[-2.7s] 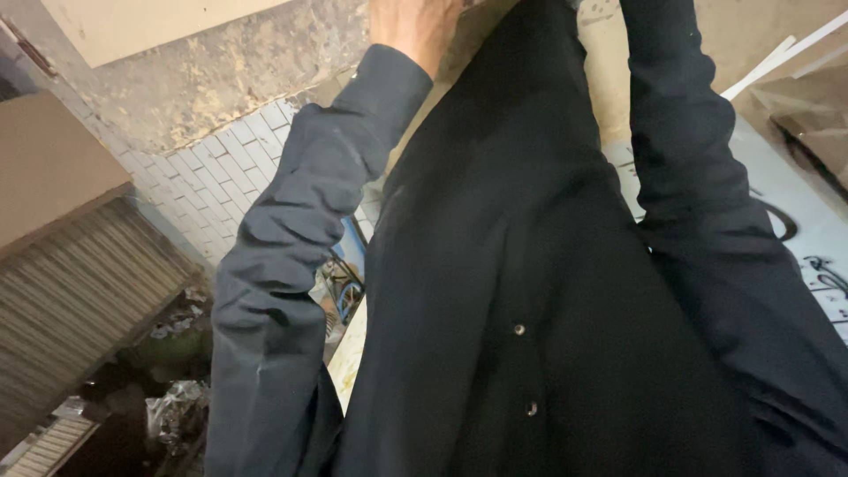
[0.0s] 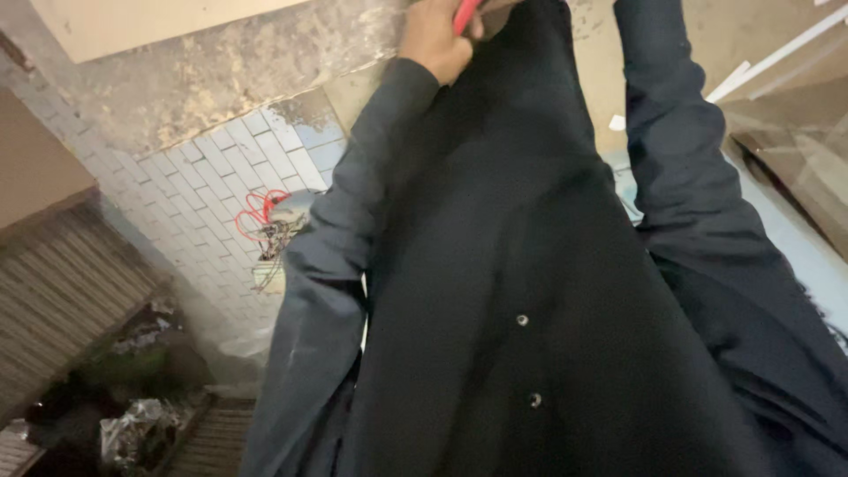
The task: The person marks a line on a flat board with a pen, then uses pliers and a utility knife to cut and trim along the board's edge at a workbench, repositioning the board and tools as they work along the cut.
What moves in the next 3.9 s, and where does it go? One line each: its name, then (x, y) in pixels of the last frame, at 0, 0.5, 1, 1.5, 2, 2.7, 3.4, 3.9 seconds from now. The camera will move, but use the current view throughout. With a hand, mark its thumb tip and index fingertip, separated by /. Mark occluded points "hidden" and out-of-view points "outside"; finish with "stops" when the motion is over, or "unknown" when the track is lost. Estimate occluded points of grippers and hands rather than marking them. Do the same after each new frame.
red-handled pliers: (466, 13) (447, 53) (301, 152) (307, 128) (305, 58) outside outside hidden
left hand: (463, 40)/(479, 21) (416, 94)/(434, 87) (310, 142)/(317, 133) (344, 139)/(308, 103) (331, 98)/(318, 54) (275, 34)/outside outside unknown

